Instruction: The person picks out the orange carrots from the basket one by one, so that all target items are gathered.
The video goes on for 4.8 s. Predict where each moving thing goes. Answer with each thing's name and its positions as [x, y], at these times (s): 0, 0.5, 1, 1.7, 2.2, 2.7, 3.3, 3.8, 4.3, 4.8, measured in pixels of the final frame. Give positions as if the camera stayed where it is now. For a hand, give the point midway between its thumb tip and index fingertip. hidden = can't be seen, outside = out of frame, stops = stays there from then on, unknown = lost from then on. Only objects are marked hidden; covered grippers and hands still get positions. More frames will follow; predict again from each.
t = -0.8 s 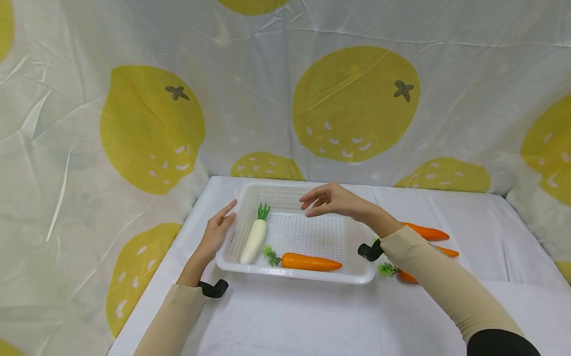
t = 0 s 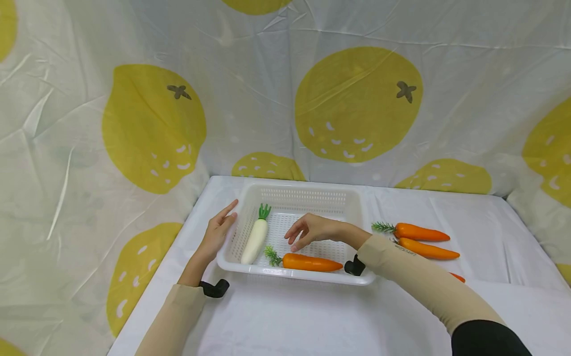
orange toy carrot: [307, 262] [307, 262] [307, 264] [305, 260] [299, 250] [309, 239] [333, 240] [362, 243] [394, 256] [419, 274]
right hand: [284, 246] [286, 257] [290, 265] [287, 261] [283, 251] [292, 240] [316, 240] [346, 243] [379, 256] [405, 273]

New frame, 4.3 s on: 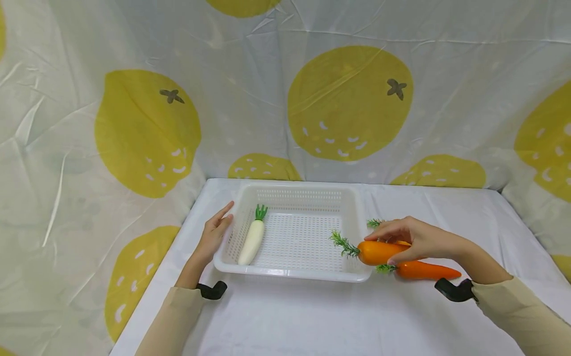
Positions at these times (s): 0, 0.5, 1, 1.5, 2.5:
orange toy carrot: [387, 253] [412, 270] [424, 287] [425, 297] [425, 301]
right hand: [373, 253] [399, 269] [413, 284] [413, 296] [414, 299]

